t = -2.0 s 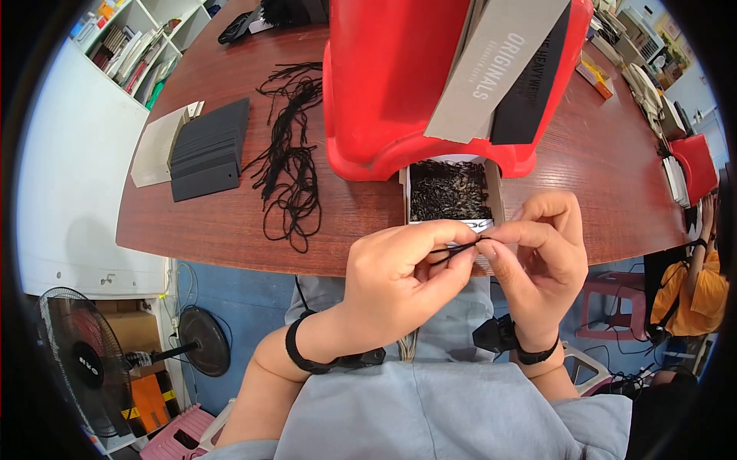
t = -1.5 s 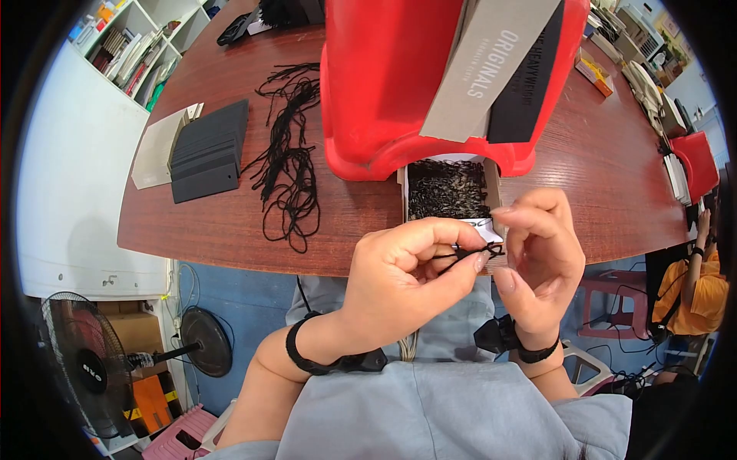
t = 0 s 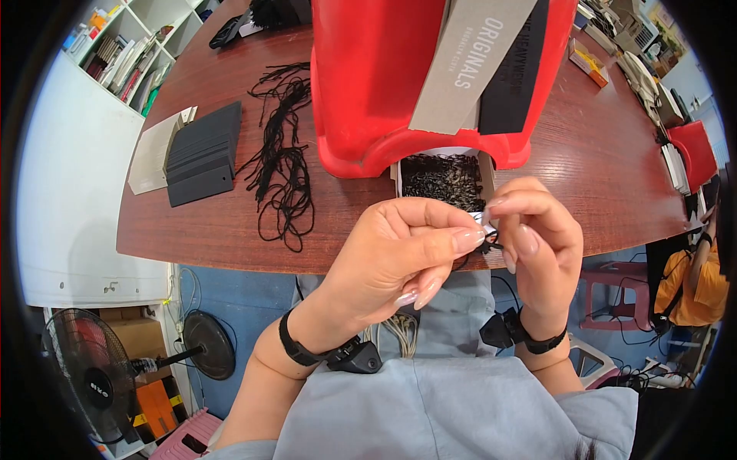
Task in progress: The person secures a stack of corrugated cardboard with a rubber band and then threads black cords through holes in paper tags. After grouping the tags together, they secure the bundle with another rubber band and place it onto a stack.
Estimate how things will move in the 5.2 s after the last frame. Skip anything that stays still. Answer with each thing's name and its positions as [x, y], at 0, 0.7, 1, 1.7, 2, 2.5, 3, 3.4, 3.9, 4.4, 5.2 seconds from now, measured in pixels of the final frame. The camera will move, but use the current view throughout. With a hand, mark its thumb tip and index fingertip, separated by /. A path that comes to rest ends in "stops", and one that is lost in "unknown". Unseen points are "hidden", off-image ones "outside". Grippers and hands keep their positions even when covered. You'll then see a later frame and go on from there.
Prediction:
black cord loop: [488, 242] [484, 237] [483, 240] [490, 267] [493, 279] [509, 241] [527, 190] [545, 186] [564, 183] [648, 86] hidden
grey and black paper tag pair: [486, 48] [486, 48] [486, 48] [486, 48] [486, 48] [486, 48] [486, 48] [488, 38] [485, 58] [490, 50] [503, 60]
left hand: [464, 230]/[478, 229] [460, 225]/[467, 216] [453, 233]/[457, 216] [476, 252]/[478, 242] [469, 275]/[474, 264] [515, 275]/[526, 258] [498, 187]/[494, 174] [495, 33]/outside [491, 38]/[459, 69] [493, 16]/[479, 67] [492, 17]/[487, 59]
right hand: [499, 241]/[494, 208] [483, 243]/[475, 230] [491, 247]/[486, 238] [489, 262]/[489, 239] [498, 289]/[501, 291] [504, 338]/[494, 205] [547, 186]/[536, 197] [529, 85]/[549, 79] [528, 106]/[535, 120] unknown

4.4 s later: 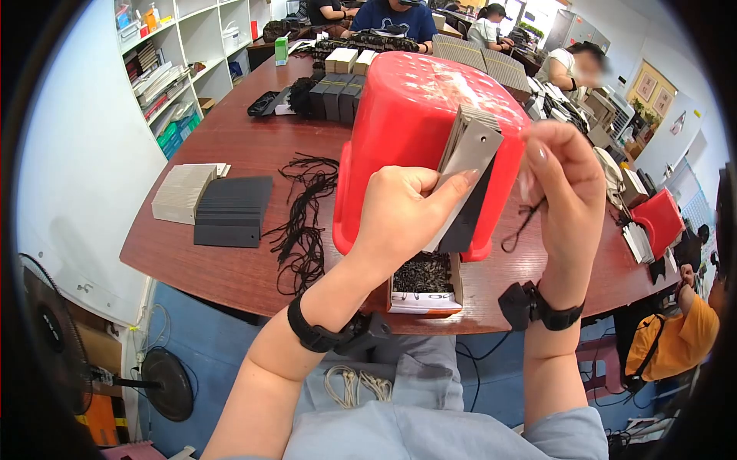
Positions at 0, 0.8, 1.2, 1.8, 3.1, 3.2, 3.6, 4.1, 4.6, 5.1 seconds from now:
black cord loop: [526, 219] [491, 124] [494, 129] [509, 151] [508, 129] [506, 131] [507, 149] [483, 141] [481, 141] [487, 143]
right hand: [534, 148]/[522, 137] [525, 125]/[501, 91] [512, 165]/[495, 113] [521, 147]/[498, 100] [498, 135]/[509, 131] [499, 139]/[510, 135] [497, 155]/[499, 132] [504, 161]/[494, 138] [506, 170]/[492, 142] [502, 174]/[489, 150]

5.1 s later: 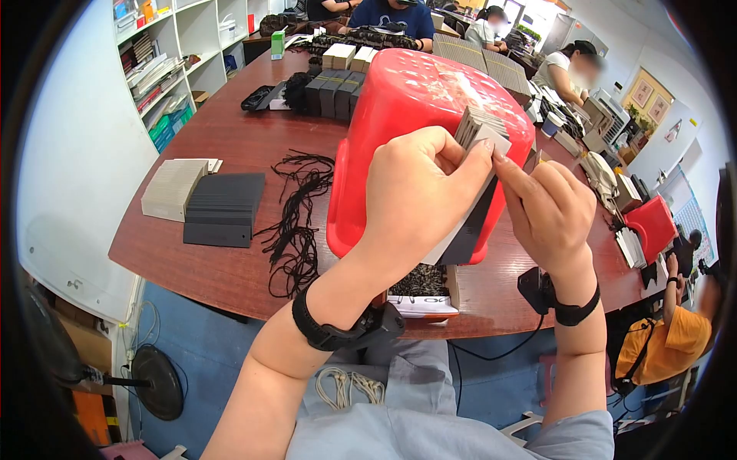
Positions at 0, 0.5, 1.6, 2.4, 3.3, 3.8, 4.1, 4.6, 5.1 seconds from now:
black cord loop: [498, 150] [504, 153] [488, 149] [490, 153] [489, 150] [492, 152] [492, 155] [495, 159] [496, 176]
grey and black paper tag pair: [469, 209] [474, 210] [308, 265] stops
grey and black paper tag pair: hidden hidden [468, 184] [472, 173] [464, 181] [470, 184] [474, 186] [479, 194] [478, 204]
left hand: [480, 149]/[468, 168] [483, 148]/[467, 170] [336, 205]/[326, 188] [461, 204]/[426, 215] [448, 222]/[414, 230] [455, 222]/[451, 223] [458, 234]/[449, 231] [476, 220]/[463, 194] [475, 198]/[468, 158]
right hand: [509, 182]/[499, 158] [513, 172]/[515, 158] [493, 169]/[492, 160] [492, 178]/[494, 163] [494, 181]/[494, 164] [497, 179]/[499, 166] [499, 184]/[503, 170] [499, 190]/[501, 176] [497, 198]/[507, 181]

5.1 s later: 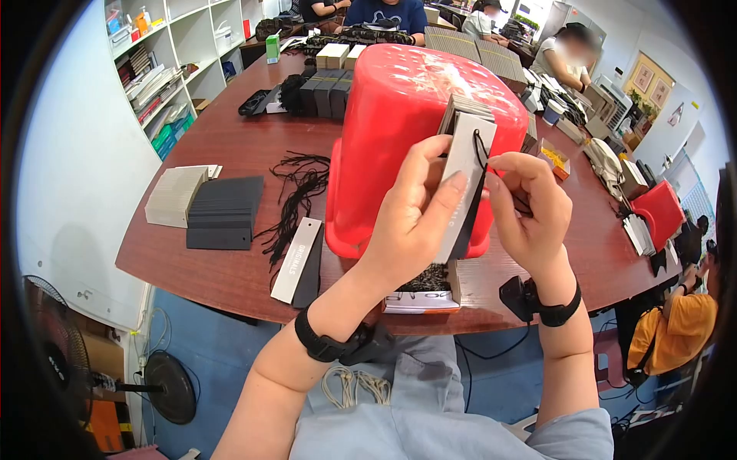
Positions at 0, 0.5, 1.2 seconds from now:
grey and black paper tag pair: [465, 189] [449, 178] [446, 170]
left hand: [462, 182]/[454, 142] [454, 225]/[423, 176] [420, 222]/[401, 169]
right hand: [487, 182]/[495, 163] [477, 184]/[482, 166] [470, 183]/[477, 170]

